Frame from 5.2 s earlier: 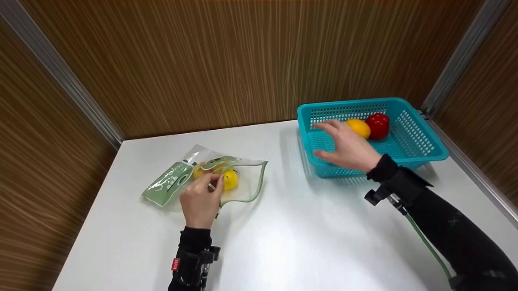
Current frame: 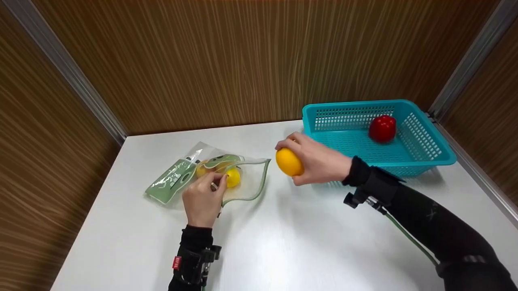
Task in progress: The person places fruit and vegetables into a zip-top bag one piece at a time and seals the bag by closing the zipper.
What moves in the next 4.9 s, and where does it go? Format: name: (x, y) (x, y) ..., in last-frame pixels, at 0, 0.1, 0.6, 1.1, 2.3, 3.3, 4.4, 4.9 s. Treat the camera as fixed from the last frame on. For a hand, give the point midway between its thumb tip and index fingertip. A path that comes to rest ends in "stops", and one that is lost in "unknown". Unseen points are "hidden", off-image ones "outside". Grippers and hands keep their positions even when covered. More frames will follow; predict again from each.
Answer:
orange: hidden (285, 166) (264, 185) (253, 186) (226, 176) (228, 177) (233, 178) (233, 178)

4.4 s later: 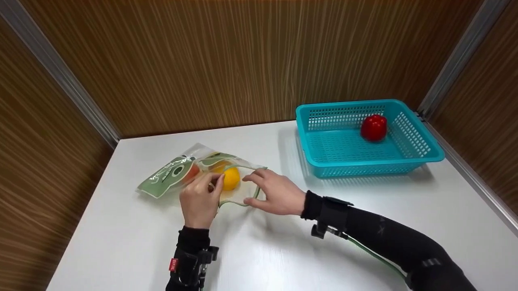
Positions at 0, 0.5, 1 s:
right hand: (248, 189) (275, 170) (306, 153)

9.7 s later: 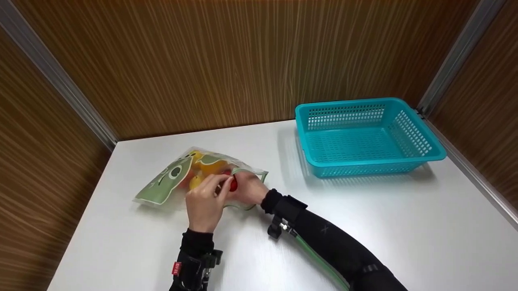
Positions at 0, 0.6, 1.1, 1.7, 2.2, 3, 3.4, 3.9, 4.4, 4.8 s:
clear zip-top bag with green print: (199, 175) (199, 175) (199, 176) (200, 175) (200, 175) (224, 175) (231, 176) (244, 176) (255, 181) (264, 182)
orange: (217, 169) (217, 169) (217, 169) (217, 169) (217, 169) (239, 170) (247, 171) (252, 174) (266, 187) (276, 190)
red bell pepper: (230, 184) (233, 183) (233, 183) (233, 183) (233, 183) (240, 187) (247, 192) (238, 192) (241, 197) (251, 200)
left hand: (235, 177) (234, 176) (233, 176) (233, 177) (232, 176) (243, 181) (244, 189) (223, 172) (217, 168) (223, 170)
right hand: (224, 183) (240, 181) (256, 188) (269, 173) (267, 175) (283, 157) (293, 151) (308, 151) (329, 162) (332, 156)

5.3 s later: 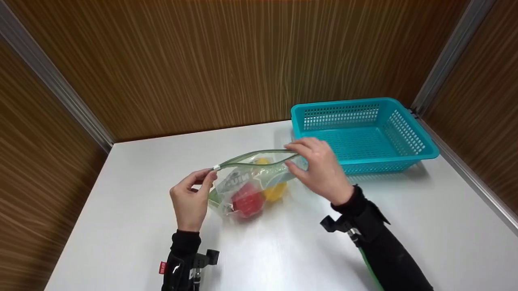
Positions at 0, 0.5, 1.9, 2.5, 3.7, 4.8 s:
clear zip-top bag with green print: (257, 184) (256, 186) (257, 198) (257, 198) (254, 189) (254, 186)
right hand: (289, 152) (251, 161) (229, 169) (231, 168) (238, 164) (253, 161)

